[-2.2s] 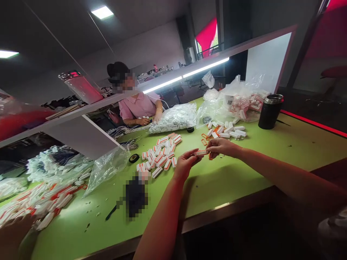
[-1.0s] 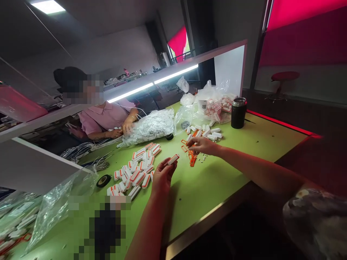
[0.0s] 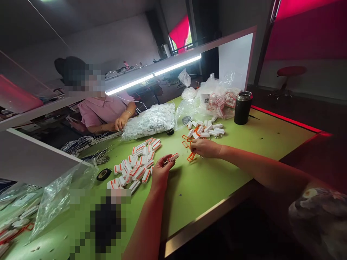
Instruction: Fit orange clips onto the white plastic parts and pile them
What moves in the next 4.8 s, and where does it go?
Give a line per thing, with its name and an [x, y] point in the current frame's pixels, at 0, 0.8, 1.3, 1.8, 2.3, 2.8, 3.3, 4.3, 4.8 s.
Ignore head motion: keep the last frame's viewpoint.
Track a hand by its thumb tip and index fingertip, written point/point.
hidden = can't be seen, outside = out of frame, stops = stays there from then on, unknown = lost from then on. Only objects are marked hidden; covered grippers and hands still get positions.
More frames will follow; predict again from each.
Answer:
white plastic part with orange clip: [172, 158] [158, 161] [156, 163] [153, 166] stops
white plastic part: hidden hidden hidden [191, 136] [182, 157] stops
left hand: [175, 161]/[171, 155] [162, 162]/[162, 156] [166, 161]/[167, 156] [180, 158]/[181, 152] [180, 157]/[183, 155] [179, 158]/[183, 155] [181, 163]/[183, 157] [180, 163]/[178, 157] [183, 165]/[182, 157]
right hand: [193, 150]/[193, 153] [206, 131]/[205, 132] [204, 136]/[204, 135] [196, 140]/[195, 140] [188, 156]/[187, 160] [189, 154]/[188, 156] [189, 155]/[188, 158] [188, 152]/[189, 153] [188, 153]/[188, 154]

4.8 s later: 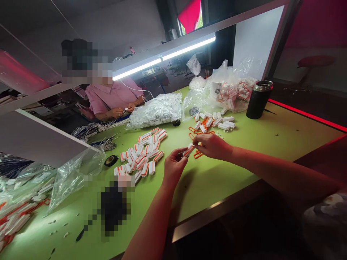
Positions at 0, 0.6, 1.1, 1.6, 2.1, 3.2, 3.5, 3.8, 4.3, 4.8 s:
white plastic part: [189, 151] [189, 148] [192, 151] [191, 150] [191, 154] [182, 149] [158, 147] [160, 154] [153, 166] [153, 166]
left hand: [189, 158]/[188, 150] [187, 156]/[187, 147] [192, 159]/[192, 148] [191, 158]/[192, 147] [191, 155]/[192, 150] [183, 152]/[182, 147] [167, 154]/[164, 146] [162, 154]/[161, 149] [187, 156]/[185, 150] [188, 153]/[185, 148]
right hand: [195, 146]/[195, 146] [195, 146]/[192, 143] [197, 149]/[193, 144] [196, 148]/[193, 144] [194, 151]/[192, 148] [196, 143]/[192, 140] [220, 125]/[223, 122] [222, 127]/[223, 123] [218, 128]/[220, 127] [213, 129]/[212, 127]

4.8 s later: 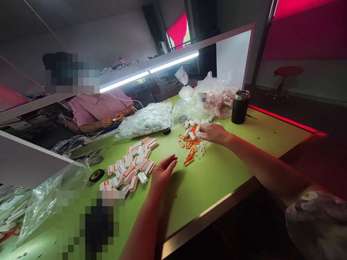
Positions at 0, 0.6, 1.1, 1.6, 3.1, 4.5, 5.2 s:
white plastic part: [201, 134] [173, 158] [175, 159] [180, 159] [179, 160] [178, 159] [179, 157]
left hand: [178, 161]/[175, 156] [172, 159]/[171, 155] [170, 159]/[173, 156] [179, 162]/[179, 156] [176, 163]/[177, 156] stops
right hand: [201, 136]/[200, 134] [192, 151]/[192, 150] [185, 153]/[186, 153] [183, 155]/[185, 155] [182, 155]/[184, 155] [184, 153]/[183, 155] [183, 157]/[180, 152]

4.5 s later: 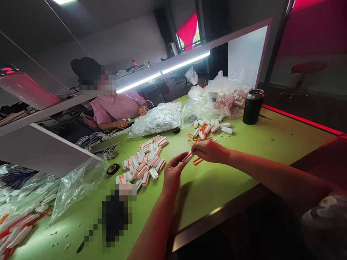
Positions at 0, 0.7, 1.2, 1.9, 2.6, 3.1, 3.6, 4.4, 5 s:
white plastic part: [188, 157] [189, 155] [189, 158] [188, 155] [155, 156] hidden hidden hidden hidden
white plastic part: hidden hidden hidden hidden hidden [202, 137] [180, 159] [191, 160] [187, 161]
orange clip: [188, 157] [189, 155] [189, 158] [188, 155] [155, 156] hidden hidden hidden hidden
left hand: [186, 163]/[186, 153] [187, 163]/[187, 153] [190, 166]/[190, 152] [189, 163]/[188, 149] [160, 158]/[156, 155] [177, 156]/[177, 152] [178, 157]/[181, 153] [183, 157]/[189, 157] [187, 165]/[189, 153]
right hand: [194, 152]/[193, 154] [193, 156]/[190, 151] [194, 160]/[187, 152] [194, 161]/[186, 150] unknown

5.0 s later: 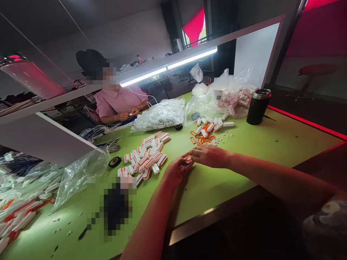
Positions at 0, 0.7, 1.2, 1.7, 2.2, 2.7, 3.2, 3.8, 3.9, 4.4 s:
white plastic part: [188, 158] [188, 155] [188, 154] stops
right hand: [194, 159]/[194, 159] [194, 152]/[196, 151] [197, 151]/[197, 152] [196, 150]/[196, 150] [194, 152]/[192, 148] [197, 153]/[193, 148] [196, 155]/[189, 148] [196, 156]/[187, 146] [196, 158]/[186, 146] [194, 155]/[189, 148]

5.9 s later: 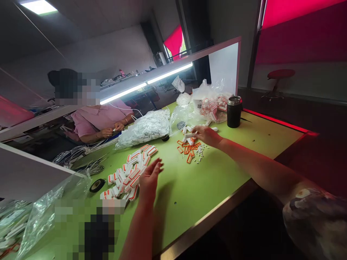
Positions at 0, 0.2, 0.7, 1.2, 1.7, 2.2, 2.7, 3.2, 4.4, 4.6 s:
white plastic part: [189, 135] [176, 163] [174, 168] [176, 164] [177, 166] [179, 166] [179, 167] [177, 167] [178, 164] [177, 164]
orange clip: hidden hidden hidden [192, 136] [180, 153] [177, 164] [177, 165] [177, 166] [178, 164] [177, 163]
right hand: [193, 137]/[192, 137] [181, 159]/[179, 160] [199, 144]/[198, 146] [196, 139]/[196, 141] [184, 152]/[185, 154] [181, 161]/[183, 164] [183, 162]/[185, 165] [180, 164]/[182, 166] [184, 158]/[183, 160] [183, 159]/[183, 159]

